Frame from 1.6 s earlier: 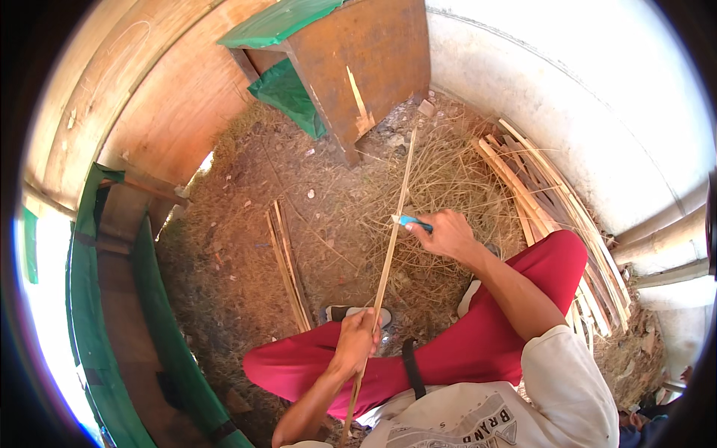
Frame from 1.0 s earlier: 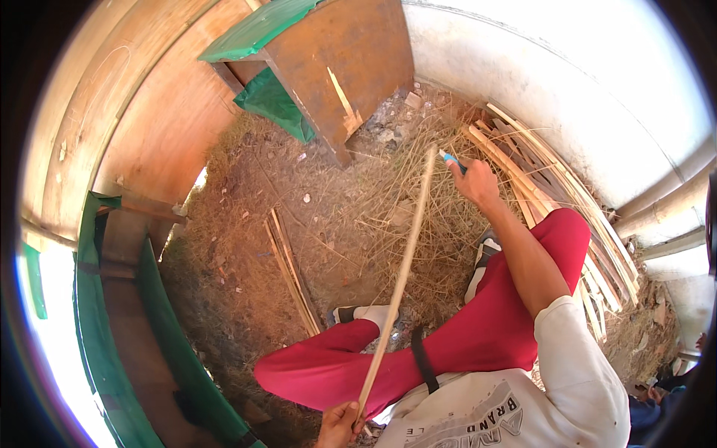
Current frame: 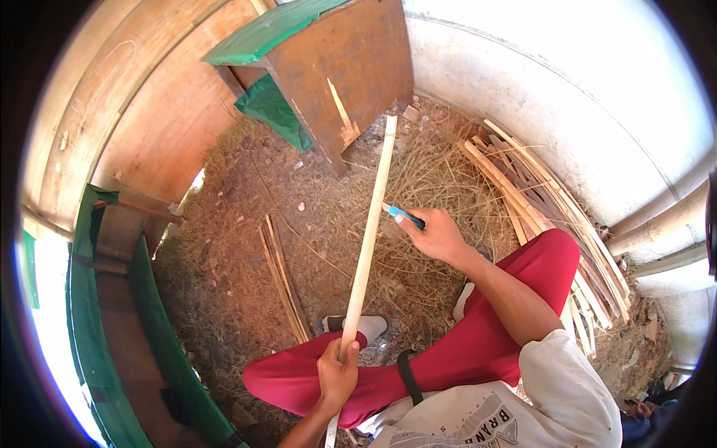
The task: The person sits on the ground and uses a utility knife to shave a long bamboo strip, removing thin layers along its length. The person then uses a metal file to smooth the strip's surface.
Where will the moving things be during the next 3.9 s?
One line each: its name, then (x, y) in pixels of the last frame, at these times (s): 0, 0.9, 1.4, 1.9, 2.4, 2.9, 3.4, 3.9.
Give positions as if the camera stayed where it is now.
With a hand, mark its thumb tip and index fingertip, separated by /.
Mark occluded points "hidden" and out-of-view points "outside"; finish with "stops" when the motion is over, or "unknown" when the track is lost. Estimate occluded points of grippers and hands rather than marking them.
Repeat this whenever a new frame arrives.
long bamboo strip: (361, 278) (354, 269) (350, 267) (350, 268) (352, 266) (352, 281) (371, 303) (373, 306)
blue utility knife: (416, 221) (417, 216) (420, 212) (427, 203) (428, 204) (432, 194) (429, 195) (427, 200)
left hand: (356, 343)/(351, 343) (344, 350)/(338, 353) (338, 352)/(329, 349) (343, 364)/(328, 359) (345, 365)/(327, 361) (345, 368)/(336, 366) (344, 390)/(341, 390) (338, 400)/(342, 404)
right hand: (400, 219)/(406, 226) (401, 214)/(406, 217) (405, 209)/(408, 210) (413, 197)/(415, 202) (412, 198)/(415, 203) (418, 189)/(420, 193) (416, 193)/(420, 196) (413, 202)/(418, 200)

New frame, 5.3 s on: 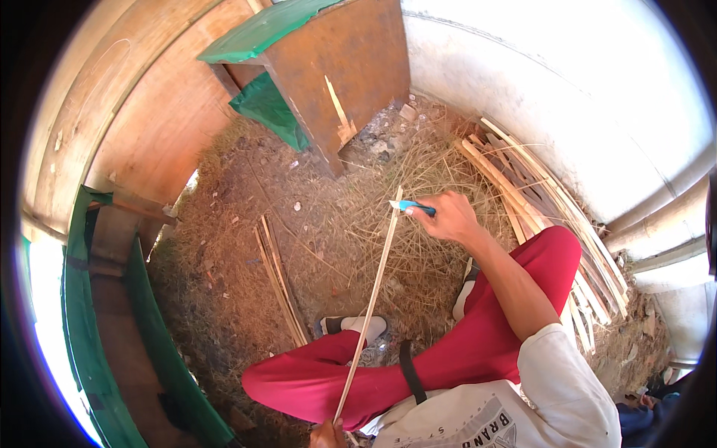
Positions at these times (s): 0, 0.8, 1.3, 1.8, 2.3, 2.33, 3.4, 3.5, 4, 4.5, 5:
long bamboo strip: (367, 320) (359, 314) (357, 331) (359, 318) (338, 344) (339, 338) (380, 275) (382, 272) (393, 258) (381, 249) (373, 260)
blue utility knife: (425, 208) (421, 212) (420, 199) (423, 216) (441, 185) (435, 190) (429, 212) (427, 213) (427, 211) (416, 224) (401, 266)
left hand: (337, 423)/(333, 417) (328, 429)/(326, 422) (335, 433)/(329, 427) (346, 431)/(335, 424) (341, 439)/(332, 432) (341, 439)/(332, 432) (377, 309)/(380, 328) (382, 304)/(385, 321) (381, 315)/(375, 308) (359, 300)/(371, 313) (364, 280)/(374, 293)
right hand: (412, 210)/(420, 208) (407, 211)/(410, 209) (410, 197)/(413, 203) (409, 219)/(413, 217) (432, 186)/(437, 195) (427, 189)/(432, 198) (397, 212)/(411, 226) (396, 213)/(409, 227) (398, 206)/(404, 213) (405, 217)/(410, 234) (390, 272)/(400, 264)

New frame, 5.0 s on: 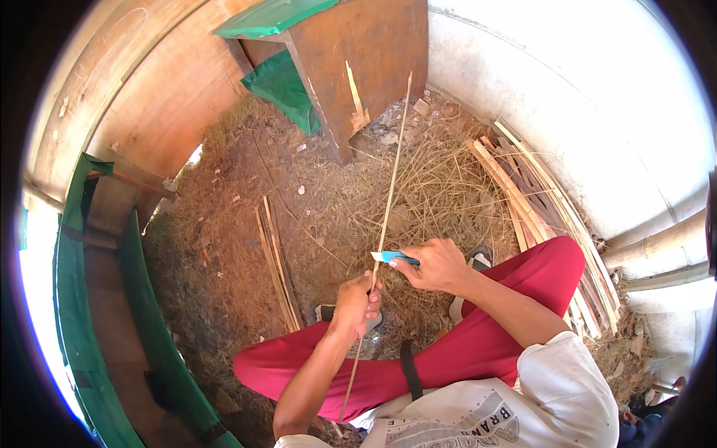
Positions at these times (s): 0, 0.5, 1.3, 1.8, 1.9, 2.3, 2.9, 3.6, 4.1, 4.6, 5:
long bamboo strip: (380, 251) (379, 278) (371, 296) (386, 263) (386, 262) (384, 254) (397, 276) (363, 280) (385, 273) (375, 273) (386, 273)
blue utility knife: (408, 260) (418, 233) (444, 201) (421, 233) (421, 233) (406, 263) (452, 200) (417, 221) (458, 200) (465, 190) (449, 197)
left hand: (369, 271)/(378, 285) (367, 295)/(375, 313) (330, 362)/(338, 378) (375, 322)/(373, 319) (374, 318)/(370, 318) (376, 301)/(370, 309) (363, 363)/(356, 366) (322, 395)/(321, 396) (318, 395)/(322, 404) stops
right hand: (397, 265)/(406, 258) (404, 235)/(412, 230) (436, 197)/(440, 202) (408, 236)/(414, 238) (408, 237)/(416, 240) (393, 267)/(404, 263) (440, 199)/(455, 210) (404, 215)/(412, 228) (435, 187)/(436, 195) (441, 187)/(445, 192) (428, 193)/(431, 186)

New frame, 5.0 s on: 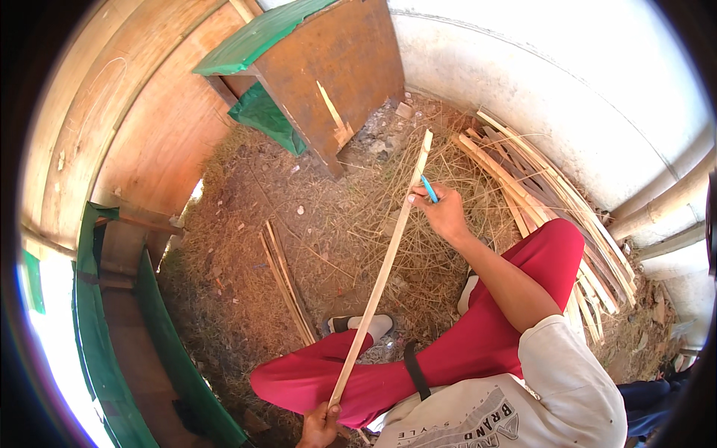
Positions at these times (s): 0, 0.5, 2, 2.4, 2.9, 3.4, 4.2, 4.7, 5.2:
long bamboo strip: (381, 280) (358, 285) (364, 288) (365, 291) (373, 312) (357, 344) (370, 307) (381, 341) (351, 302)
blue utility knife: (434, 197) (453, 181) (417, 225) (395, 261) (403, 244) (428, 202) (397, 260) (434, 200) (437, 181)
left hand: (335, 406)/(336, 410) (329, 409)/(330, 409) (355, 306)/(367, 313) (360, 305)/(368, 316) (370, 327)/(375, 338) (347, 381)/(353, 388) (366, 314)/(373, 326) (364, 376)/(369, 388) (331, 349)/(332, 351)
right hand: (412, 196)/(415, 189) (435, 184)/(442, 180) (406, 227)/(411, 229) (384, 268)/(394, 261) (393, 248)/(404, 243) (414, 202)/(426, 215) (385, 265)/(394, 258) (422, 206)/(435, 207) (423, 174)/(422, 192)

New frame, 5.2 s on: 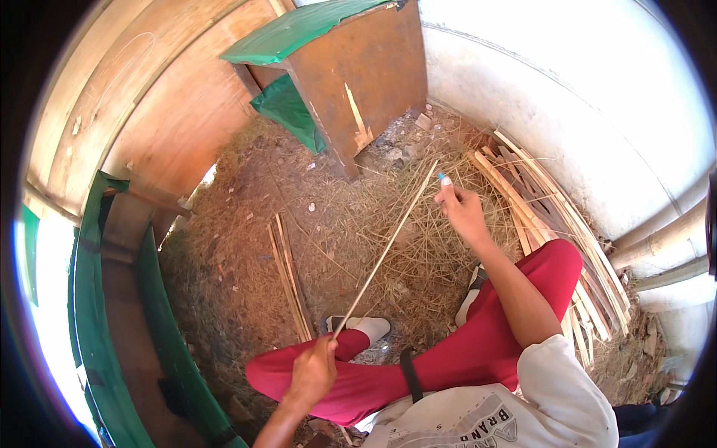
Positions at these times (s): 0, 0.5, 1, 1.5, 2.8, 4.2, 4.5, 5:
long bamboo strip: (356, 300) (369, 231) (411, 207) (394, 202) (229, 234) (308, 181) (316, 153) (331, 127)
blue utility knife: (451, 193) (455, 207) (510, 191) (507, 193) (444, 376) (449, 384) stops
long flat metal file or blade: hidden hidden hidden hidden hidden hidden (534, 355) (608, 283)
left hand: (332, 344)/(332, 346) (364, 239)/(365, 242) (351, 283)/(351, 282) (305, 284)/(310, 291) unknown
right hand: (439, 185)/(436, 202) (438, 187)/(435, 198) (507, 165)/(500, 177) (507, 166)/(500, 177) (443, 386)/(440, 368) (512, 355)/(520, 357) (525, 352)/(527, 356) (603, 305)/(598, 309)

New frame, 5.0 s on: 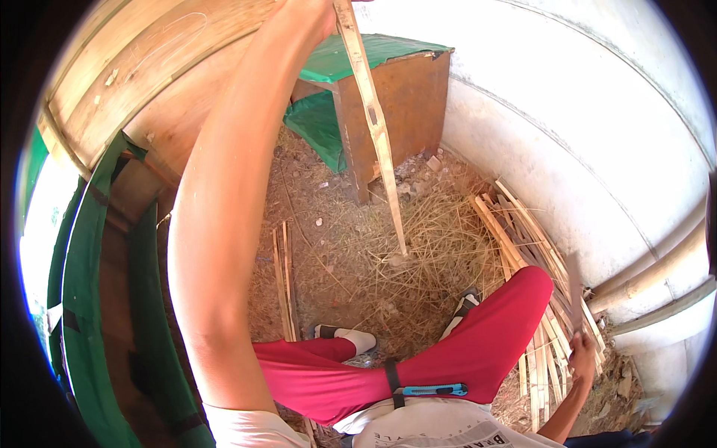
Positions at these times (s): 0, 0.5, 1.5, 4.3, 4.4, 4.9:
long flat metal file or blade: (577, 314) (481, 151) (393, 94) (398, 117) stops
right hand: (572, 332)/(567, 337) (516, 172)/(506, 198) (409, 127)/(420, 141) (421, 152)/(424, 169) (421, 151)/(425, 169) (423, 140)/(431, 160)

